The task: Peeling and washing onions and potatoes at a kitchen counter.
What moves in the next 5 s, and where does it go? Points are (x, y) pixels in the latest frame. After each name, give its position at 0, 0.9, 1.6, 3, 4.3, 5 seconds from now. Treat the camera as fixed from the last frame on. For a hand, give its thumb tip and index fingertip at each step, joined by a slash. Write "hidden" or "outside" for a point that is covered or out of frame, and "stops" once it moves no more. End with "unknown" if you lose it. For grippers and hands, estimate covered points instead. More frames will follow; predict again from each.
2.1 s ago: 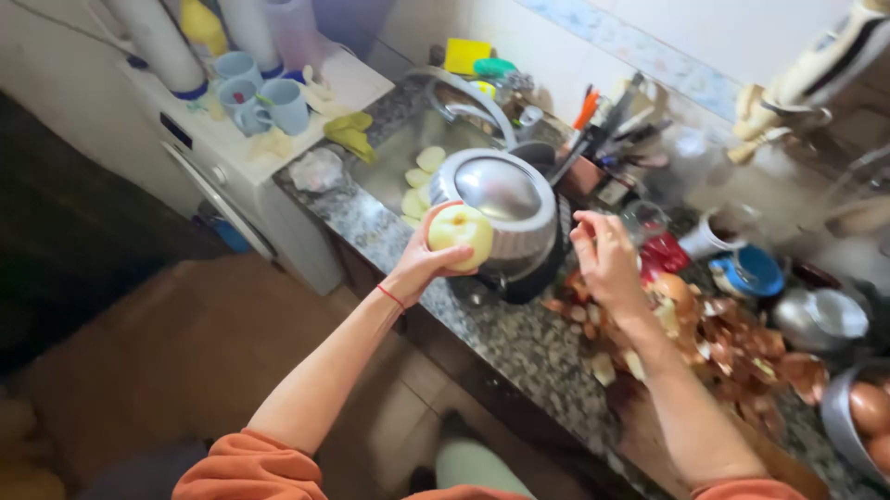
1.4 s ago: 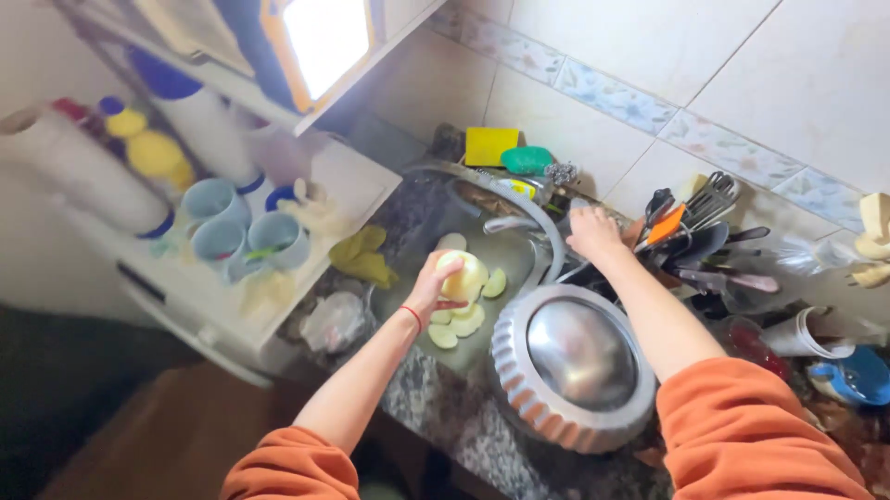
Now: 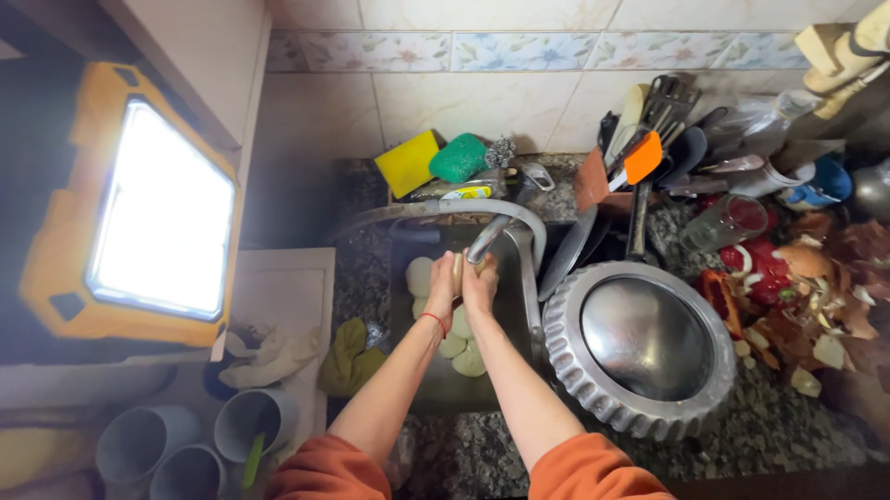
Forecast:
left hand: (447, 254)/(452, 256) (449, 256)/(448, 258) (433, 248)/(444, 252) (453, 258)/(452, 255) (460, 269)/(445, 251) (457, 277)/(442, 251)
right hand: (467, 251)/(473, 257) (457, 256)/(468, 252) (460, 261)/(480, 252) (505, 276)/(497, 269) (477, 281)/(495, 269) (470, 279)/(484, 268)

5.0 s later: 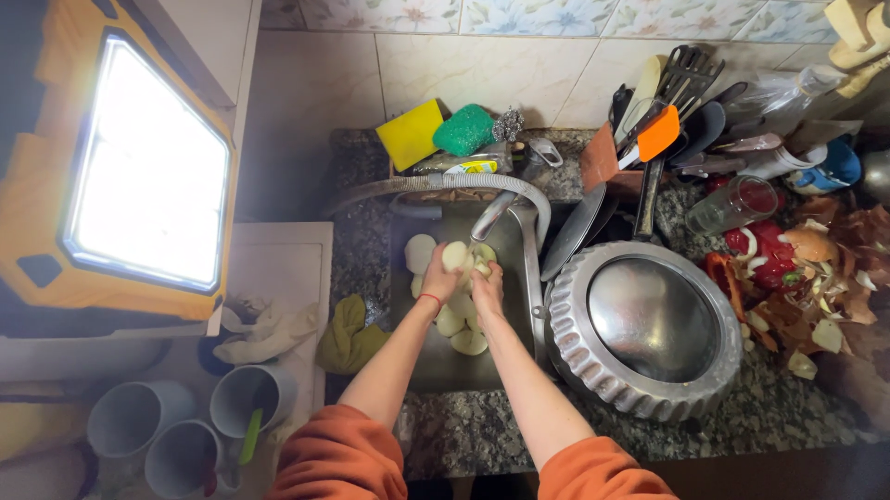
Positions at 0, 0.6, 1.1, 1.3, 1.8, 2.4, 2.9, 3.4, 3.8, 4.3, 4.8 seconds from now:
chrome faucet lever: (545, 151) (545, 151) (545, 151) (545, 151) (545, 151) (545, 151) (527, 156) (542, 157) stops
left hand: (461, 267)/(446, 240) (456, 258)/(445, 245) (442, 239)/(461, 240) (436, 236)/(457, 241) (448, 243)/(446, 233) (459, 258)/(458, 256) (468, 247)/(466, 242) (451, 246)/(454, 233) (582, 255)/(578, 218) outside (888, 265)/(881, 238)
right hand: (474, 268)/(488, 258) (465, 279)/(482, 260) (453, 255)/(464, 231) (469, 232)/(453, 238) (501, 223)/(455, 223) (482, 239)/(462, 241) (512, 179)/(540, 147) (529, 201)/(541, 181) (667, 229)/(677, 202) outside/(887, 326) outside

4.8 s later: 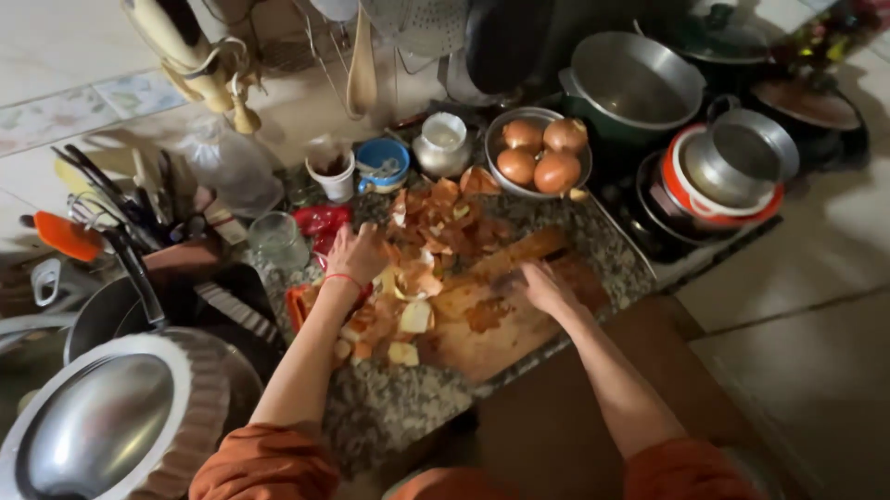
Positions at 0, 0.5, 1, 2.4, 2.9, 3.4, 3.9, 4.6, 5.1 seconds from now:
large brown onion: (556, 172) (556, 172) (559, 175) (436, 231) (441, 225) (439, 221) (454, 210) (453, 217) (438, 227)
small kitchen knife: (524, 269) (523, 272) hidden (443, 202) (447, 197) (444, 196) (456, 187) (450, 198) (449, 190)
left hand: (385, 248)/(373, 226) (439, 214)/(421, 171) (598, 168)/(560, 143) (420, 208)/(435, 206) (422, 211)/(426, 210) (431, 218)/(417, 215) (493, 217)/(449, 174) (490, 212)/(436, 187) (479, 224)/(419, 209)
right hand: (520, 280)/(516, 263) (545, 265)/(540, 258) (565, 249)/(562, 241) (461, 223)/(464, 197) (462, 214)/(460, 185) (469, 202)/(473, 213) (475, 208)/(476, 199) (473, 197)/(484, 208) (467, 202)/(464, 196)

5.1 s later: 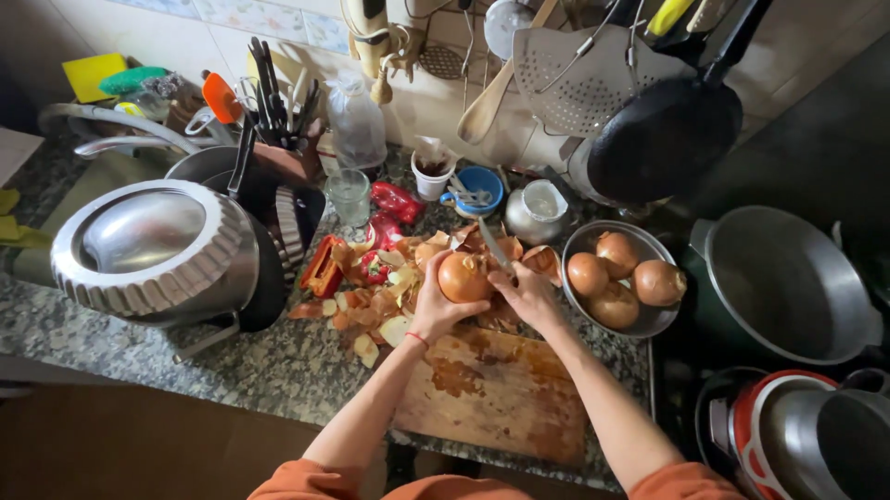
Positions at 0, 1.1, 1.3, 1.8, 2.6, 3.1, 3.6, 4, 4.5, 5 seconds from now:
large brown onion: (464, 278) (470, 269) (443, 255) (457, 262) (460, 257) (454, 243) (433, 235) (453, 242) stops
small kitchen knife: (498, 254) (472, 298) (468, 332) (484, 250) (477, 264) (470, 300) (503, 241) (482, 232) stops
left hand: (488, 303)/(451, 251) (453, 254)/(456, 248) (415, 241)/(433, 237) (429, 234)/(466, 242) (440, 229)/(465, 235) (419, 224)/(462, 235) (397, 224)/(438, 221) (420, 232)/(458, 230) (439, 230)/(469, 226) (436, 233)/(460, 231)
right hand: (492, 277)/(502, 270) (466, 301)/(483, 306) (469, 336)/(489, 335) (468, 276)/(494, 258) (472, 271)/(490, 274) (467, 307)/(488, 305) (512, 246)/(517, 254) (462, 256)/(489, 237) (474, 246)/(496, 231) (478, 247)/(482, 239)

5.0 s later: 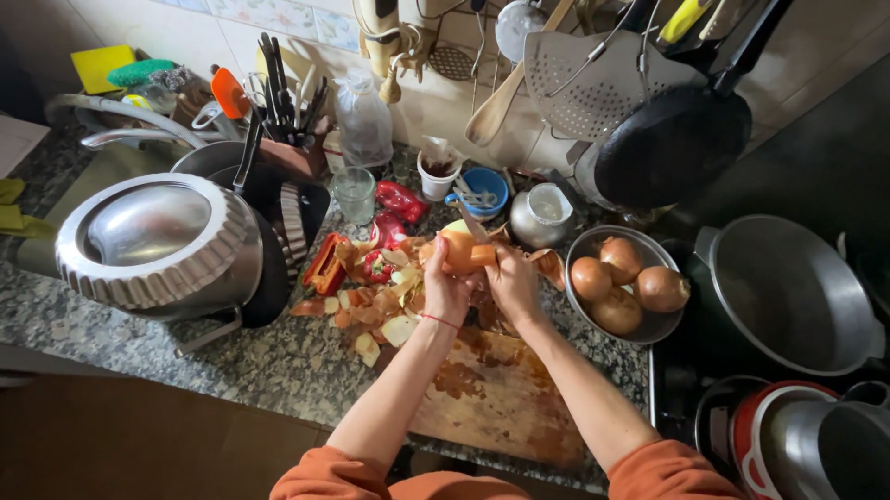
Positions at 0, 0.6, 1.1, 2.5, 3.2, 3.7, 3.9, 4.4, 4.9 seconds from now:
large brown onion: (459, 247) (450, 236) (454, 242) (446, 241) (464, 253) (424, 244) (448, 251) (463, 261) (466, 257)
small kitchen knife: (478, 235) (473, 263) (501, 224) (473, 278) (485, 274) (532, 230) (517, 221) (481, 249) (479, 249)
left hand: (439, 236)/(463, 234) (451, 232)/(421, 230) (420, 242)/(442, 227) (458, 265)/(426, 221) (448, 243)/(466, 239) (387, 229)/(433, 235) (423, 245)/(449, 236) (442, 249)/(465, 248) (446, 241)/(464, 232)
right hand: (481, 250)/(484, 243) (473, 272)/(480, 297) (517, 237)/(520, 244) (486, 286)/(497, 277) (495, 288)/(501, 299) (525, 252)/(546, 254) (499, 249)/(526, 237) (472, 279)/(502, 264) (480, 259)/(494, 259)

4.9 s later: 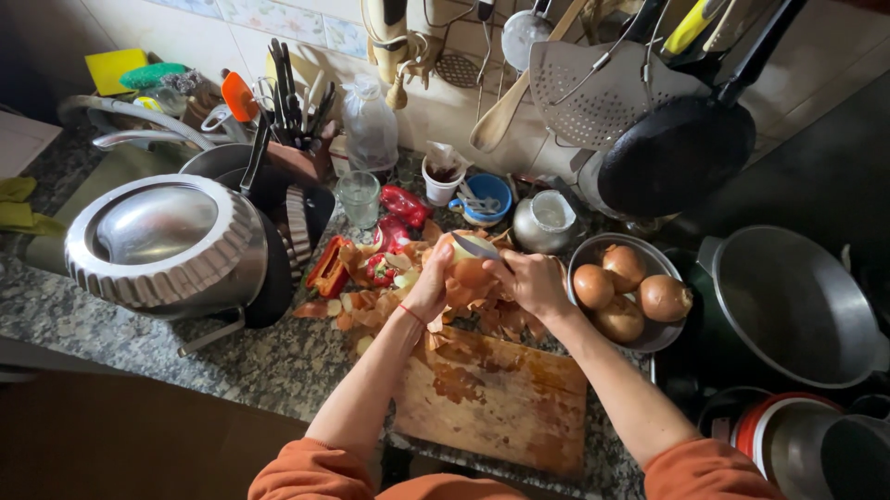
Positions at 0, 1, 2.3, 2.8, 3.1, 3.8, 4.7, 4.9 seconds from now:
large brown onion: (470, 261) (417, 228) (460, 245) (433, 232) (447, 239) (461, 251) stops
small kitchen knife: (484, 253) hidden (468, 273) (512, 240) (491, 236) (491, 246) (477, 230) (477, 229)
left hand: (450, 244)/(469, 235) (387, 217)/(420, 215) (437, 223)/(466, 230) (396, 221)/(438, 224) (411, 226)/(464, 233) (428, 240)/(476, 241) (442, 257)/(441, 221) (461, 270)/(447, 222)
right hand: (484, 263)/(498, 263) (499, 295)/(505, 303) (469, 278)/(490, 282) (510, 256)/(527, 245) (480, 273)/(502, 248) (468, 282)/(498, 250) (486, 259)/(476, 281) (487, 261)/(481, 272)

